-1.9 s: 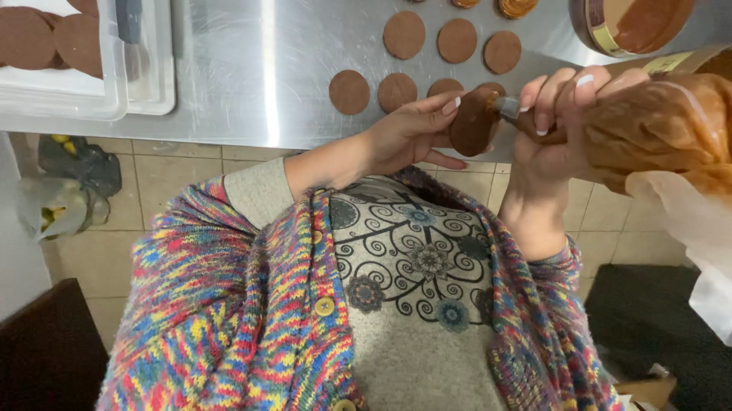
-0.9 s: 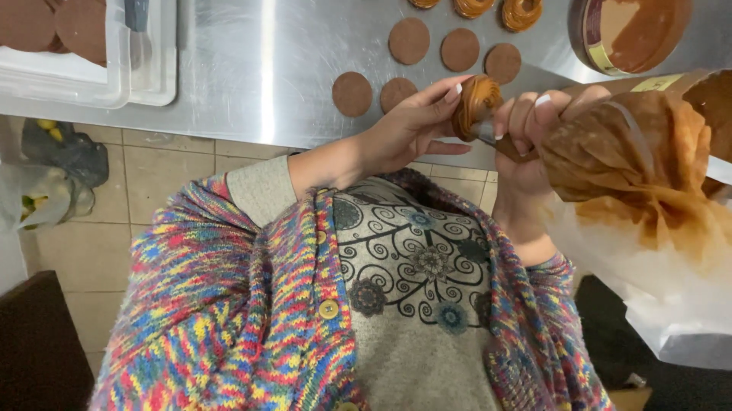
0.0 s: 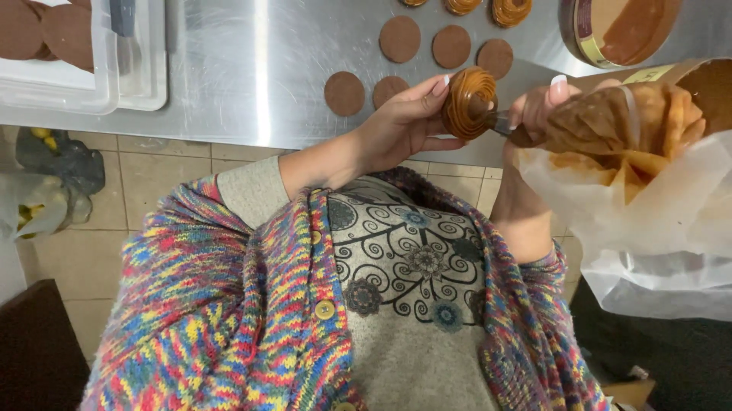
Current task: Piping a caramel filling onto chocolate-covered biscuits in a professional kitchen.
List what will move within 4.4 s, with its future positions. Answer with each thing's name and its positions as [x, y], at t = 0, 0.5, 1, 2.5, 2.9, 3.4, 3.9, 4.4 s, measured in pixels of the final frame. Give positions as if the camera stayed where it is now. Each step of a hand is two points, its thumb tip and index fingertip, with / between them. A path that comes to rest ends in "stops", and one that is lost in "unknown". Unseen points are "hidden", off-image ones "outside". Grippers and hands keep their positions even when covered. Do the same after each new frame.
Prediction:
piping bag of caramel: [618, 126] [634, 110] [669, 97] [532, 32] [516, 34] [654, 13] [574, 48] [563, 34]
round chocolate biscuit: [470, 103] [470, 109] [469, 117] [423, 27] stops
left hand: [440, 86]/[475, 78] [442, 93]/[474, 85] [444, 97]/[474, 96] [558, 49]/[560, 8] [568, 2]/outside [606, 88]/outside [387, 70]/[389, 16] [422, 77]/[426, 24]
right hand: [566, 94]/[555, 120] [580, 78]/[561, 96] [623, 60]/[602, 76] [483, 42]/[496, 10] [460, 84]/[478, 36] [509, 15]/outside [513, 25]/[524, 22] [507, 13]/outside

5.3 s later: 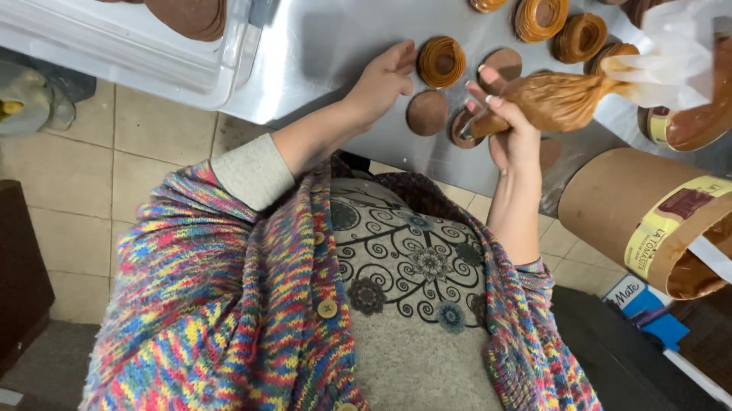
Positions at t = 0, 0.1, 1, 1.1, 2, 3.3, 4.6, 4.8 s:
piping bag of caramel: [555, 102] [549, 97] [536, 94] [539, 96] [707, 183] [694, 183] [714, 198] [713, 201]
round chocolate biscuit: [440, 62] [440, 62] [438, 81] [437, 82] [496, 146] [488, 157] [494, 194] [499, 203]
left hand: [407, 89]/[409, 40] [408, 87]/[409, 42] [440, 26]/[440, 55] [437, 18]/[447, 54] [444, 47]/[515, 62] [455, 62]/[528, 79] [456, 70]/[528, 95] [455, 79]/[527, 105]
right hand: [496, 101]/[501, 73] [492, 100]/[489, 76] [483, 101]/[479, 87] [485, 103]/[479, 88] [652, 117]/[665, 119] [599, 118]/[634, 118] [630, 121]/[667, 135] [627, 123]/[675, 133]

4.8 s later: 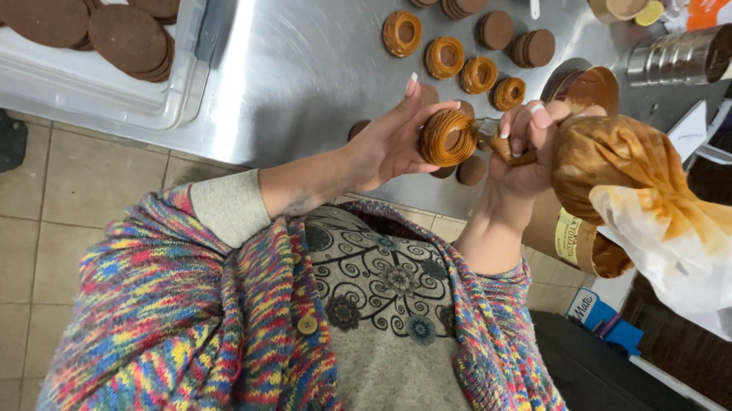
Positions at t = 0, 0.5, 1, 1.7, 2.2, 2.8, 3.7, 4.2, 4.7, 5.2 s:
piping bag of caramel: [614, 166] [619, 167] [645, 199] [619, 226] [501, 156] [516, 162] [598, 233] [623, 214] [607, 178] [600, 179]
round chocolate biscuit: [447, 137] [447, 143] [410, 118] [360, 32] stops
round chocolate biscuit: [427, 96] [427, 96] [427, 96] [427, 96] [427, 96] [427, 96] [441, 73] [447, 64] [473, 117] [472, 119]
left hand: [405, 83]/[465, 110] [405, 86]/[461, 116] [373, 68]/[422, 95] [342, 6]/outside [509, 181]/[537, 140] [524, 184]/[534, 159] unknown
right hand: [541, 114]/[577, 118] [540, 118]/[570, 126] [590, 142]/[589, 151] [571, 166]/[578, 184] [460, 156]/[481, 135] [422, 150]/[430, 139] [538, 179]/[566, 185] [568, 176]/[582, 174] [556, 140]/[563, 139] [551, 134]/[558, 141]

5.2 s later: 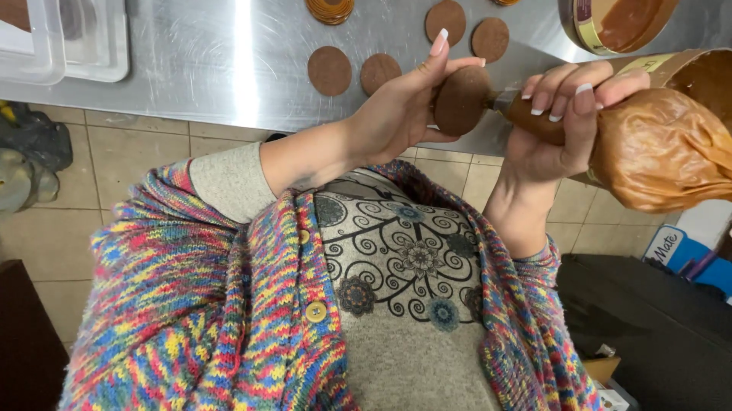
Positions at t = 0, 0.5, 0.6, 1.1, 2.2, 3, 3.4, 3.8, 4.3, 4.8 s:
piping bag of caramel: [652, 148] [656, 145] [658, 144] [648, 152] [652, 161] [680, 134] [670, 127] [628, 150] [627, 157] [648, 138]
left hand: [436, 31]/[486, 64] [436, 39]/[495, 78] [436, 41]/[498, 79] [431, 38]/[499, 81] [419, 20]/[496, 56] [425, 33]/[501, 75] [426, 31]/[499, 76] [411, 33]/[499, 80] [401, 16]/[480, 49] [405, 18]/[481, 51]
right hand: [586, 95]/[597, 102] [584, 81]/[598, 94] [583, 80]/[598, 93] [559, 83]/[575, 105] [573, 97]/[599, 111] [604, 59]/[627, 82] [576, 58]/[608, 73] [531, 76]/[563, 103] [539, 99]/[570, 121] [572, 83]/[606, 99]

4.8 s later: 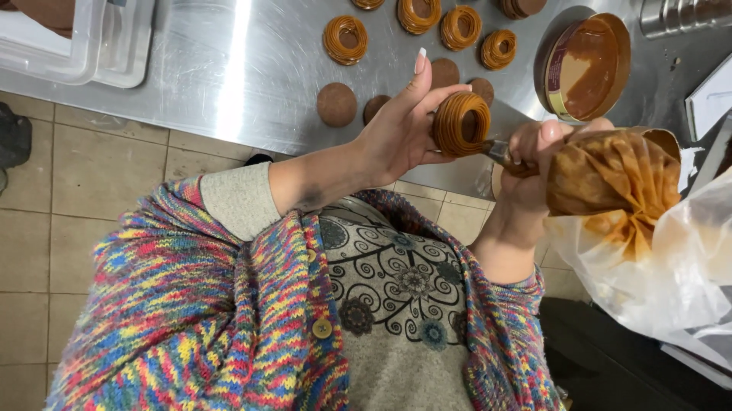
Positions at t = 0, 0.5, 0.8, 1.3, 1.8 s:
piping bag of caramel: [609, 177] [621, 172] [627, 166] [669, 170] [634, 194]
round chocolate biscuit: [461, 123] [464, 133] [464, 137] [441, 117] [413, 44]
left hand: [416, 53]/[472, 90] [421, 60]/[478, 99] [426, 67]/[480, 108] [410, 53]/[456, 93] outside/[403, 17]
right hand: [549, 126]/[575, 142] [566, 115]/[587, 139] [570, 108]/[593, 128] [628, 104]/[636, 122] [592, 143]/[587, 156]

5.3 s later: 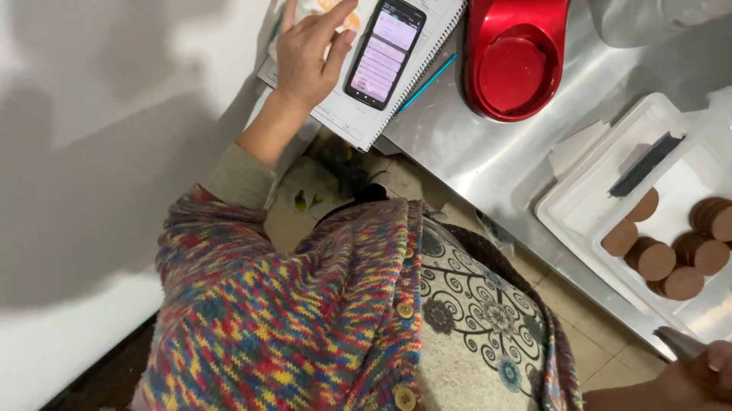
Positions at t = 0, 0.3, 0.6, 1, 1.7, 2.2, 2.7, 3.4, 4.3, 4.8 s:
piping bag of caramel: [698, 352] [688, 327] [679, 324] [669, 317] [656, 311] [666, 306] [658, 308] [659, 312] [668, 313] [656, 305]
left hand: [350, 33]/[353, 2] [343, 30]/[348, 1] [357, 56]/[356, 5] [373, 77]/[361, 5] [370, 75]/outside [383, 70]/outside [360, 67]/outside [364, 75]/[351, 6] [378, 88]/[349, 8] [388, 94]/[364, 17]
right hand: outside outside/[722, 369] outside/[723, 361] outside/[704, 350] [719, 343]/[695, 348] outside/[705, 348] outside/[701, 350] [730, 344]/[705, 353] outside/[711, 357] [728, 330]/[696, 351]

